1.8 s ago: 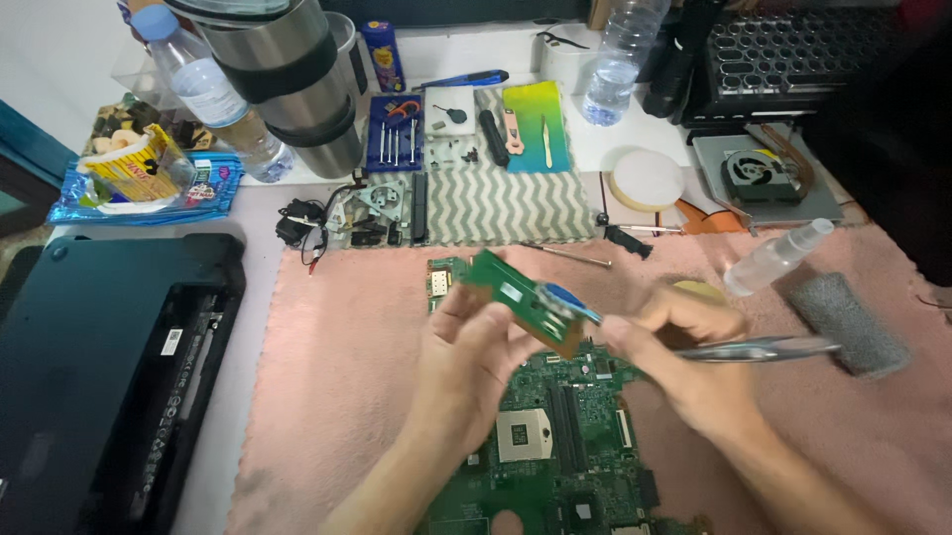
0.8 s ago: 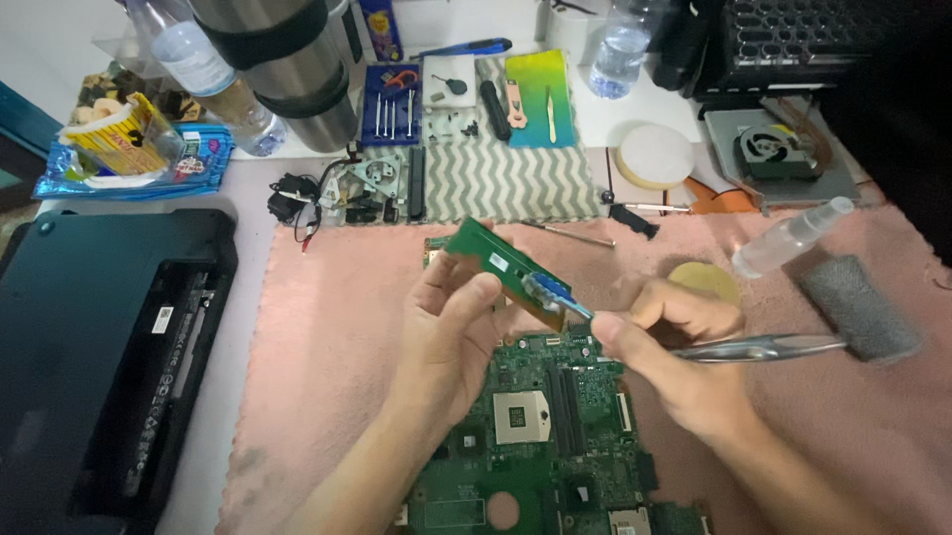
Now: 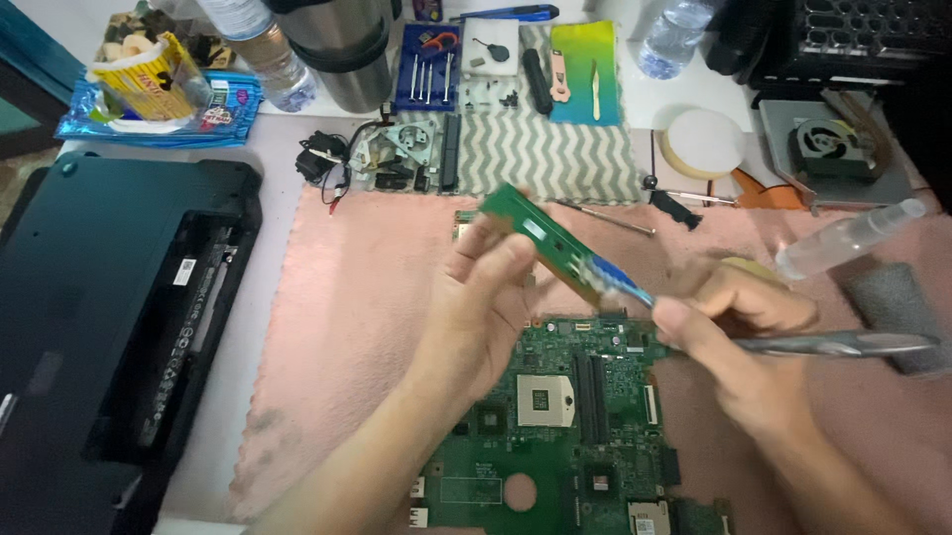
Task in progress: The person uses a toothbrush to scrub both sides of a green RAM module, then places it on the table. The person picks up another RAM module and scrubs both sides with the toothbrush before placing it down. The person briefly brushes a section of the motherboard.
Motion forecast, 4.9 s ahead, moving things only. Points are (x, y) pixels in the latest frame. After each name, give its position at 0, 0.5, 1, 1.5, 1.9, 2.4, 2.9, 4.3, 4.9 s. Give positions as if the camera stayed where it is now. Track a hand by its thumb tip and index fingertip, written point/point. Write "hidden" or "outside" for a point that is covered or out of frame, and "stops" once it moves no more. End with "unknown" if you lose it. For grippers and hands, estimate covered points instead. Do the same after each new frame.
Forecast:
blue and grey toothbrush: (744, 345) (739, 366) (743, 339) (748, 326) (735, 319) (760, 324) (722, 324) (743, 309) (731, 315)
green rectangular circuit board with copper edge: (547, 245) (585, 278) (594, 280) (590, 274) (589, 275) (587, 264) (586, 266) (588, 267) (596, 274)
left hand: (528, 248)/(524, 203) (560, 248)/(618, 263) (571, 250)/(618, 247) (566, 244)/(620, 239) (563, 243)/(617, 243) (557, 243)/(613, 231) (558, 244)/(606, 230) (562, 247)/(606, 228) (569, 257)/(609, 246)
right hand: (656, 303)/(685, 345) (649, 332)/(661, 346) (646, 308)/(658, 322) (660, 310)/(678, 322) (647, 300)/(659, 308) (668, 304)/(689, 329) (633, 298)/(651, 314) (666, 290)/(683, 312) (641, 290)/(656, 305)

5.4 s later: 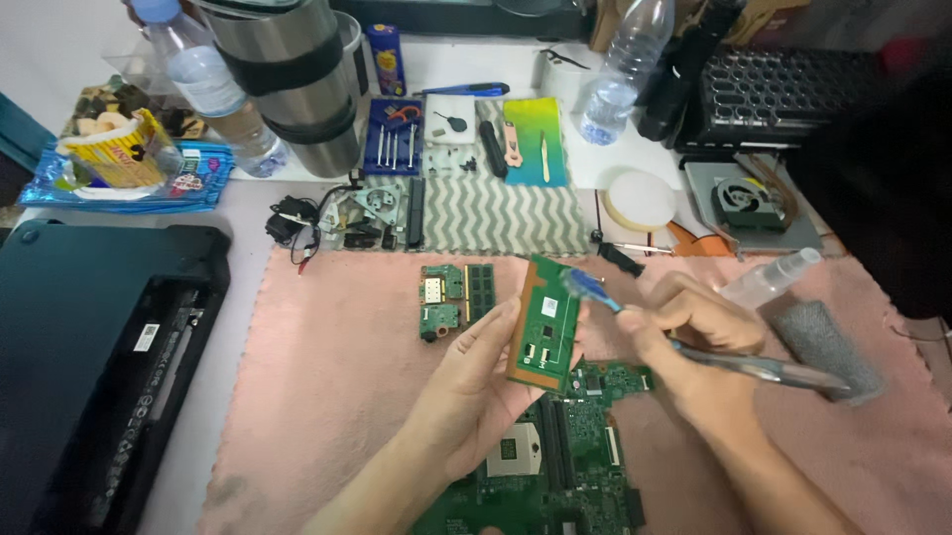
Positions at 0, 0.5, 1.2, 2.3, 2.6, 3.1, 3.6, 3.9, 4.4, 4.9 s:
blue and grey toothbrush: (696, 354) (697, 357) (692, 351) (649, 347) (655, 340) (650, 347) (647, 344) (642, 343) (634, 362) (625, 359)
green rectangular circuit board with copper edge: (544, 324) (527, 308) (528, 338) (534, 347) (537, 348) (530, 339) (530, 337) (525, 332) (516, 323) (513, 323)
left hand: (518, 303)/(556, 295) (502, 294)/(524, 279) (508, 295)/(565, 289) (513, 300)/(573, 304) (510, 307)/(570, 298) (502, 299)/(561, 299) (499, 297)/(561, 288) (494, 296)/(551, 284) (479, 290)/(537, 275) (475, 290)/(530, 271)
right hand: (622, 315)/(649, 352) (621, 317)/(639, 346) (623, 309)/(629, 319) (584, 337)/(587, 329) (591, 335)/(594, 327) (587, 349)/(590, 328) (577, 347)/(582, 329) (576, 350)/(581, 329) (564, 368)/(569, 353) (560, 365)/(561, 348)

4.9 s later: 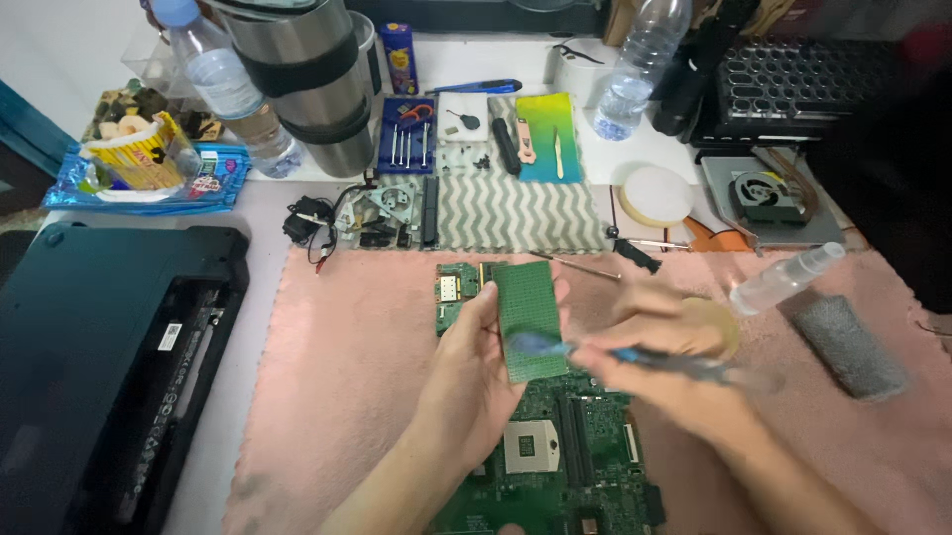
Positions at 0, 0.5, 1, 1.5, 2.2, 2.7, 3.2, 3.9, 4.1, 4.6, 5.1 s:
blue and grey toothbrush: (646, 357) (677, 355) (712, 323) (719, 326) (718, 325) (718, 323) (716, 322) (711, 323) stops
green rectangular circuit board with copper edge: (531, 321) (514, 312) (497, 295) (475, 290) (539, 298) stops
left hand: (493, 288)/(547, 270) (476, 282)/(514, 271) (463, 269)/(479, 236) (442, 261)/(449, 233) (554, 265)/(529, 235) (539, 267)/(535, 253) (539, 351)/(548, 232) (537, 363)/(549, 234) (533, 365)/(544, 237) (531, 362)/(540, 237) (542, 366)/(544, 250)
right hand: (579, 363)/(580, 346) (610, 366)/(612, 357) (644, 293)/(643, 271) (655, 288)/(654, 264) (658, 286)/(657, 267) (661, 286)/(654, 269) (658, 285)/(651, 270) (651, 290)/(646, 267) stops

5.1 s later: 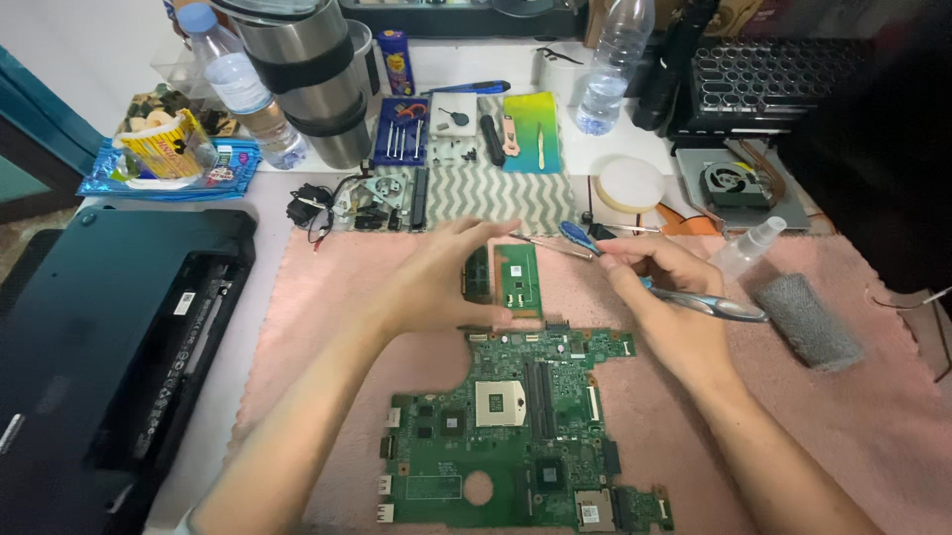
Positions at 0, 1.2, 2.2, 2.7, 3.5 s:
blue and grey toothbrush: (659, 293) (638, 411) (446, 491) (431, 534) outside
left hand: (511, 332)/(517, 230) outside/(396, 386) outside/(367, 401) (380, 531)/(374, 392) outside/(382, 416)
right hand: (607, 263)/(603, 245) (571, 386)/(556, 361) (410, 459)/(414, 452) (409, 492)/(415, 503) outside

